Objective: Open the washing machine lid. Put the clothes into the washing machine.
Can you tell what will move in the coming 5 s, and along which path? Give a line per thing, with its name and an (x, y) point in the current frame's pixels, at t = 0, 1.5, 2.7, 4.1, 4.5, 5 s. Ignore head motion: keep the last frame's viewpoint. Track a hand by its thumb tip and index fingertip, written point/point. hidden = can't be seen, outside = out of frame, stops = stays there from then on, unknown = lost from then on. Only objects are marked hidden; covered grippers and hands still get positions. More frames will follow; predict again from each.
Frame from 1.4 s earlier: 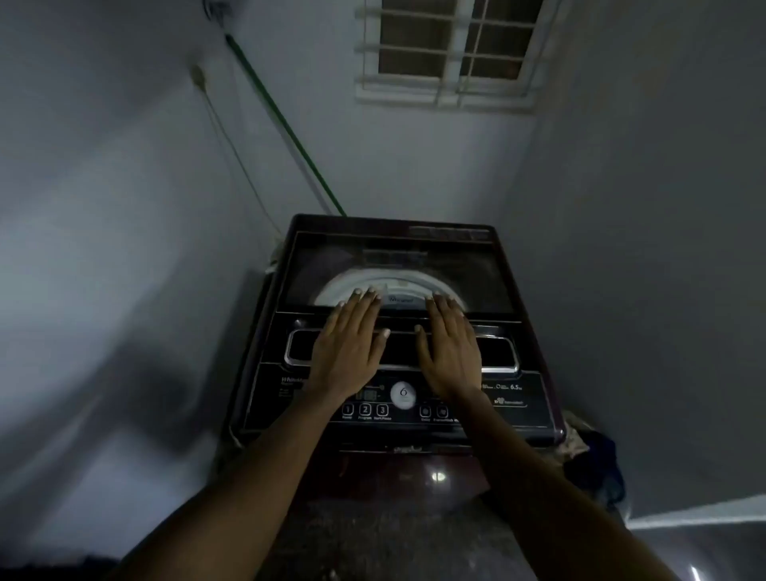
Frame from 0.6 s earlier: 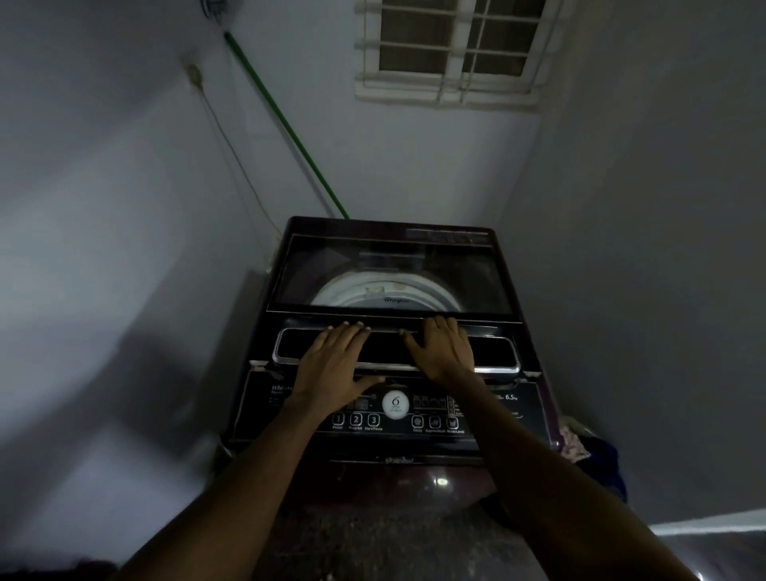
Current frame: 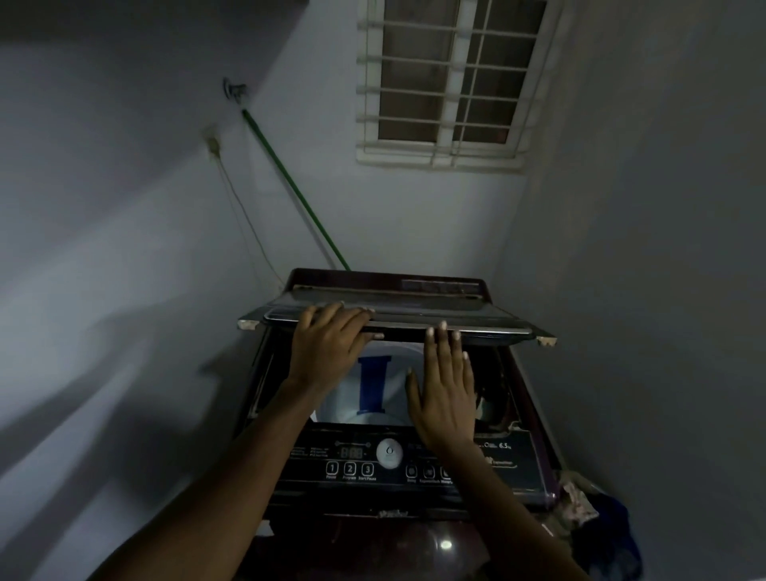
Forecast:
glass washing machine lid with black frame: (395, 314) (394, 217) (400, 212) (539, 246) stops
left hand: (368, 325)/(364, 310) (370, 199)/(376, 154) (396, 213)/(399, 183) (646, 458)/(623, 406) (751, 533)/(715, 477) (689, 538)/(666, 495)
right hand: (416, 370)/(437, 331) (408, 180)/(422, 154) (426, 206)/(432, 191) (694, 446)/(700, 400) outside (728, 543)/(722, 505)

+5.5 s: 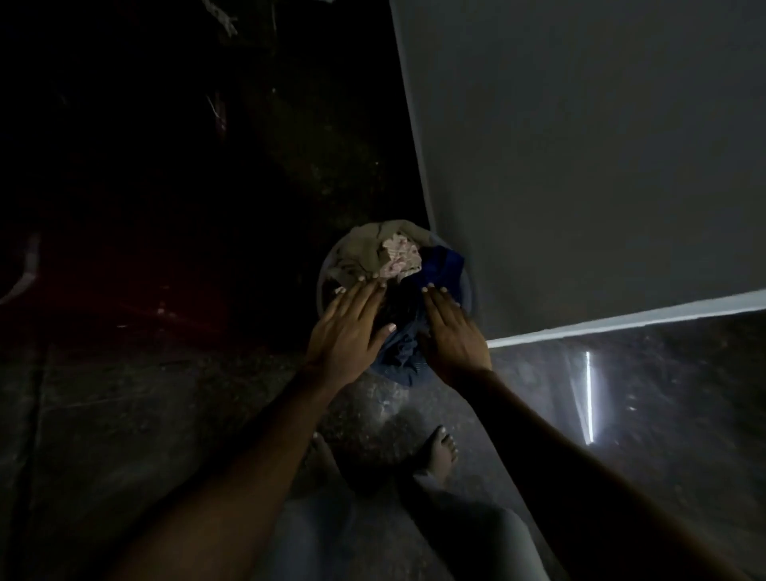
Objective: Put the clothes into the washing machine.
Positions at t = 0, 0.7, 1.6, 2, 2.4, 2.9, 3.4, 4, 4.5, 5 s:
dark blue striped garment: (401, 347) (415, 333) (560, 168) (576, 139) hidden hidden hidden hidden hidden hidden
left hand: (391, 322)/(378, 286) (409, 328)/(399, 298) unknown
right hand: (419, 333)/(429, 291) (429, 322)/(415, 303) (449, 319)/(481, 194) (765, 6)/outside unknown

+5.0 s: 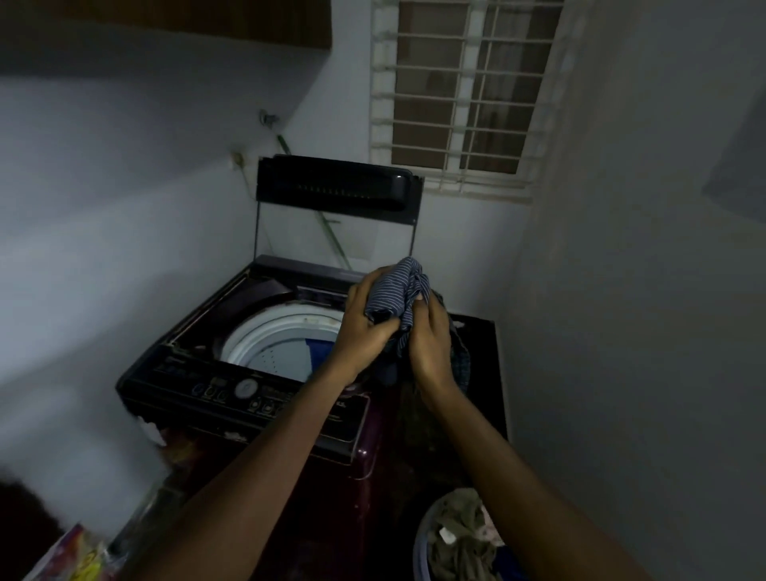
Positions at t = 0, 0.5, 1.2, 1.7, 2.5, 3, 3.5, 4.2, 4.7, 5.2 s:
dark blue striped garment: (401, 314) (296, 282) (294, 325) (304, 363) hidden hidden hidden hidden hidden hidden
khaki garment with orange patch: (458, 550) (458, 550) (458, 550) (458, 550) (458, 550) (458, 550) (469, 578) outside (493, 544) (507, 495)
left hand: (406, 315)/(396, 269) (298, 276)/(288, 243) (292, 309)/(282, 294) (297, 327)/(297, 313) (394, 426)/(393, 396) (512, 519)/(503, 484) (503, 575)/(491, 544) (473, 555)/(474, 549) (538, 489)/(538, 488) (494, 455)/(502, 445)
right hand: (419, 293)/(412, 278) (312, 265)/(298, 255) (307, 307)/(308, 311) (334, 327)/(328, 326) (430, 421)/(428, 407) (560, 522)/(552, 506) (552, 574)/(547, 556) outside/(529, 576) (536, 563)/(538, 516) (592, 496)/(575, 478)

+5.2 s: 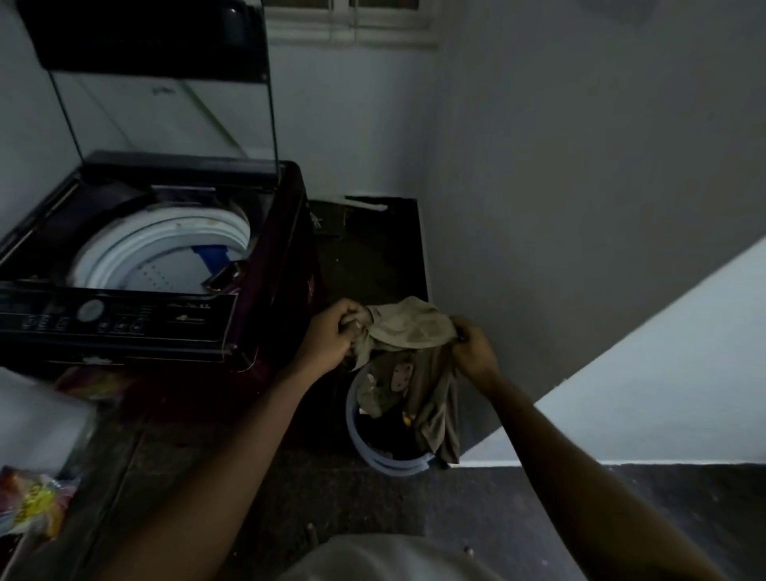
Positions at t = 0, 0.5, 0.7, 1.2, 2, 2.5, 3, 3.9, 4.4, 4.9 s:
khaki garment with orange patch: (413, 353) (381, 324) (375, 305) (408, 287) (370, 267) (293, 232) (249, 245) hidden hidden hidden
left hand: (357, 324)/(364, 314) (389, 288)/(378, 260) (385, 254)/(371, 238) (344, 287)/(355, 250) (352, 257)/(341, 212) (189, 206)/(197, 186) (131, 217)/(129, 190) (148, 225)/(156, 216) (153, 247)/(155, 234) (217, 307)/(222, 286)
right hand: (450, 340)/(437, 328) (397, 280)/(391, 250) (406, 318)/(417, 271) (433, 282)/(427, 270) (378, 238)/(348, 253) (215, 209)/(208, 189) (155, 212)/(159, 181) (169, 232)/(189, 226) (196, 250)/(198, 237) (263, 311)/(263, 299)

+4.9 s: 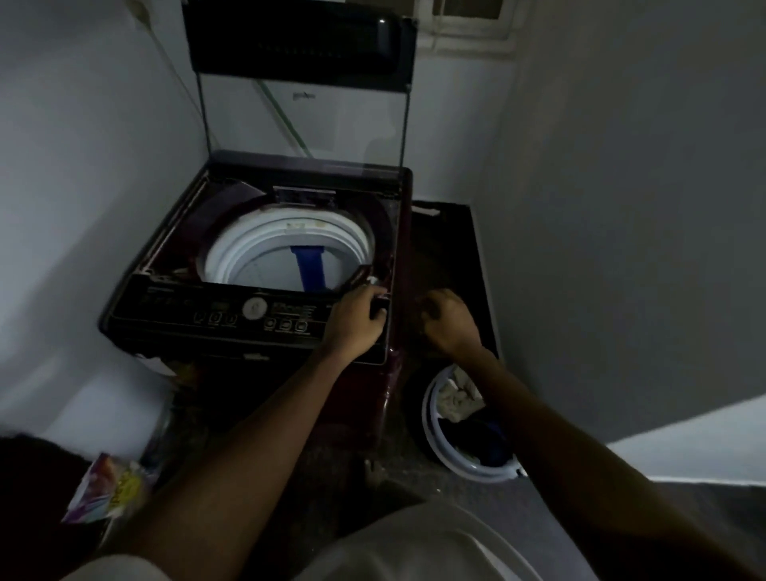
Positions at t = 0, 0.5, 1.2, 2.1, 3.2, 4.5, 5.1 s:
pink striped floral garment: (498, 383) (498, 383) (498, 383) (482, 388) (575, 374) (601, 315) (571, 270)
plain beige cloth: (457, 399) (457, 399) (457, 399) (464, 399) hidden (442, 360) (442, 360)
left hand: (383, 310)/(383, 289) (507, 349)/(505, 329) (515, 380)/(509, 362) (469, 384)/(464, 375) (609, 340)/(571, 314) (601, 288)/(569, 242) (584, 225)/(553, 195)
right hand: (425, 315)/(420, 303) (551, 352)/(540, 341) (564, 378)/(557, 369) (493, 390)/(489, 385) (600, 330)/(590, 324) (607, 257)/(597, 249) (583, 321)/(576, 303)

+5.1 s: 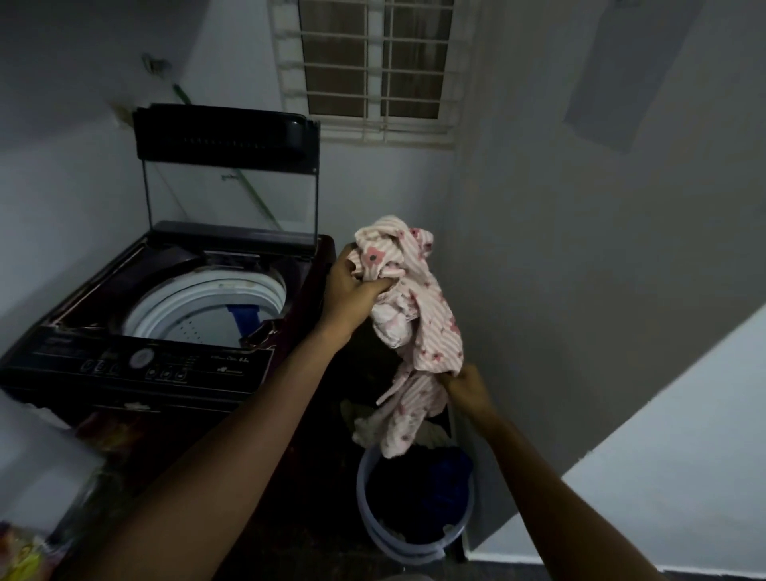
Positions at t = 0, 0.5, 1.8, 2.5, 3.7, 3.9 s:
pink striped floral garment: (407, 321) (432, 340) (348, 290) (206, 282) (197, 328) hidden
left hand: (399, 281)/(380, 256) (425, 341)/(402, 283) (347, 284)/(325, 254) (215, 270)/(201, 246) (209, 289)/(206, 265) (235, 305)/(231, 278)
right hand: (440, 372)/(435, 355) (434, 260)/(431, 286) (365, 236)/(355, 247) (221, 240)/(224, 242) (234, 274)/(235, 268) (255, 286)/(255, 283)

